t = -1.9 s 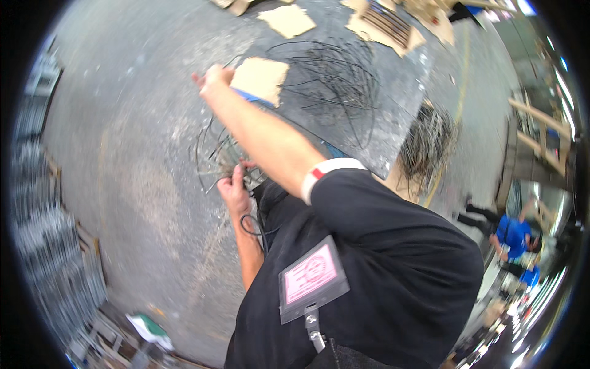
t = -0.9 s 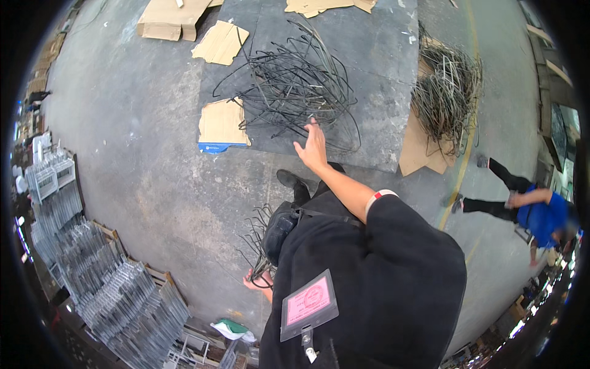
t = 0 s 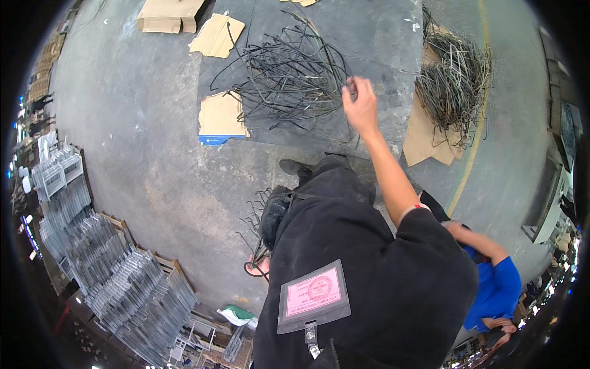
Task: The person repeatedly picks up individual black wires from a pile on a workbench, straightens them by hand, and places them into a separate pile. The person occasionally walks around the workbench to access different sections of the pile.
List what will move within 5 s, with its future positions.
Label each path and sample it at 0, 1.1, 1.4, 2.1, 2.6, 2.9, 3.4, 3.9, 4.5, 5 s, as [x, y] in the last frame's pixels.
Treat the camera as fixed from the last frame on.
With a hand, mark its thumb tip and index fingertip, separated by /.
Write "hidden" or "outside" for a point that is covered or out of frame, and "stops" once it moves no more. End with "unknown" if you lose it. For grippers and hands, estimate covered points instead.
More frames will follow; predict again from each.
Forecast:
bundle of bent dark wires: [256, 231] [217, 222] [222, 222] [239, 223] [244, 215] [244, 227] [229, 233] [214, 246] [242, 244] [223, 248]
long dark wire: [345, 78] [197, 199] [202, 184] [226, 177] [231, 188] [229, 220] [234, 221] hidden hidden hidden
left hand: [242, 264]/[248, 261] [217, 250]/[229, 237] [210, 258]/[219, 237] [217, 259]/[231, 238] [217, 245]/[227, 234] [221, 261]/[227, 242] [223, 249]/[225, 240] [232, 230]/[231, 223] [257, 252]/[252, 245] [285, 295]/[286, 289]
right hand: [348, 90]/[350, 83] [167, 165]/[164, 162] [184, 154]/[184, 150] [221, 185]/[217, 187] [203, 143]/[188, 156] [213, 181]/[211, 193] [234, 202]/[242, 208] [222, 244]/[233, 222] [243, 230]/[245, 221] [223, 225]/[222, 214]

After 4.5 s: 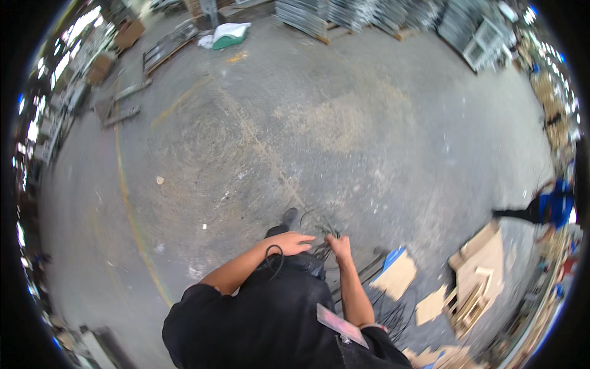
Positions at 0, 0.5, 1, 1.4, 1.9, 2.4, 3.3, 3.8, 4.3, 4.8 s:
bundle of bent dark wires: [323, 235] [332, 190] [281, 113] [241, 62] [207, 33] [189, 33] [176, 28] [185, 39] stops
left hand: [307, 247]/[311, 236] [222, 174]/[224, 174] [172, 134]/[174, 138] [178, 158]/[179, 163] [157, 72]/[159, 75] [156, 85]/[156, 87] [134, 54]/[134, 56] [137, 47]/[137, 49] [144, 49]/[145, 51] [153, 59]/[155, 61]
right hand: [328, 237]/[330, 240] [338, 199]/[345, 206] [298, 113]/[302, 120] [253, 59]/[255, 62] [213, 29]/[213, 31] [192, 29]/[196, 31] [181, 25]/[181, 25] [188, 40]/[189, 41] [186, 38]/[188, 40] [174, 40]/[176, 40]

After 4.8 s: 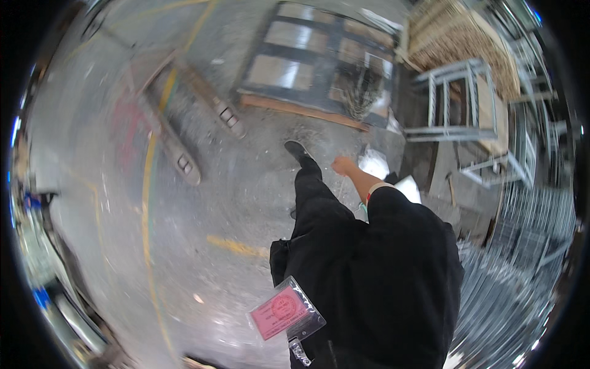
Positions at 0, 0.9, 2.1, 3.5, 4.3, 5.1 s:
left hand: [257, 293]/[259, 290] [293, 316]/[297, 310] [282, 365]/[283, 362] outside outside outside
right hand: [332, 164]/[335, 166] [197, 287]/[197, 283] outside outside outside outside

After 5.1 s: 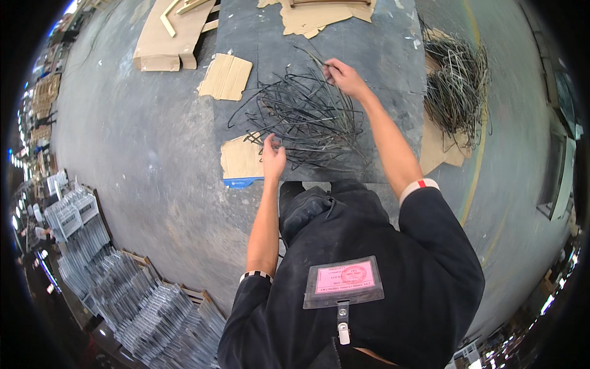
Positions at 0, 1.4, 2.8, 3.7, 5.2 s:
tangled pile of black wires: [302, 115] [294, 119] [311, 105] [319, 84] [322, 98]
left hand: [283, 145]/[272, 134] [287, 152]/[285, 149] [291, 143]/[291, 131] [306, 120]/[319, 101] [173, 196]/[185, 182]
right hand: [330, 69]/[324, 68] [328, 112]/[326, 101] [289, 183]/[277, 167] [394, 58]/[385, 57] [331, 48]/[327, 36]

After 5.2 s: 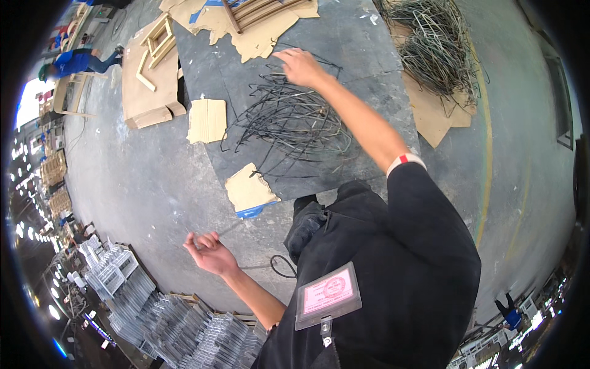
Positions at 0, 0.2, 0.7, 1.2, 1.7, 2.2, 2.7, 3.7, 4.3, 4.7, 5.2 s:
small bunch of black wires: [210, 240] [222, 249] [229, 265] [206, 254] [192, 241] [231, 201] [205, 207] [212, 194] [251, 247] [234, 265] [235, 268]
bent black wire: hidden hidden hidden [362, 73] [286, 95] [214, 125] [208, 147] hidden hidden hidden hidden
bent black wire: hidden hidden hidden hidden hidden hidden hidden [401, 110] [213, 173] [198, 252] hidden
left hand: [184, 247]/[191, 234] [197, 255]/[206, 245] [221, 268]/[227, 264] [195, 252]/[202, 248] [187, 244]/[191, 234] [226, 209]/[227, 197] [201, 210]/[199, 197] [206, 192]/[217, 186] [234, 258]/[229, 225] [218, 275]/[216, 261] [214, 280]/[213, 273]
right hand: [282, 66]/[274, 56] [303, 72]/[293, 68] [368, 101]/[366, 98] [370, 88]/[363, 86] [274, 95]/[266, 99] [217, 107]/[209, 110] [212, 142]/[210, 147] [416, 95]/[401, 92] [203, 136]/[196, 142] [203, 239]/[203, 234] [281, 128]/[279, 113]

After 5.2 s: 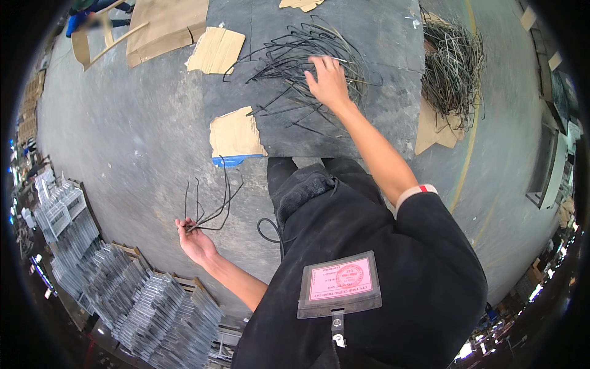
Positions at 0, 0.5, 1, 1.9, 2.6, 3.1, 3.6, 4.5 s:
small bunch of black wires: [205, 217] [181, 200] [160, 177] [167, 187] [163, 162] [165, 153] [167, 163] [154, 189]
long dark grey wire: hidden [332, 68] [395, 79] [385, 98] [360, 154] [267, 160] [208, 137] hidden
left hand: [177, 227]/[178, 218] [157, 211]/[159, 206] [135, 183]/[138, 173] [142, 185]/[145, 176] [141, 156]/[146, 147] [150, 148]/[156, 141] [130, 158]/[154, 145] [123, 188]/[127, 181]
right hand: [308, 75]/[313, 60] [323, 70]/[326, 64] [398, 69]/[398, 60] [388, 97]/[384, 90] [383, 144]/[383, 137] [338, 81]/[325, 71] [268, 52]/[246, 55] [328, 137]/[326, 130]

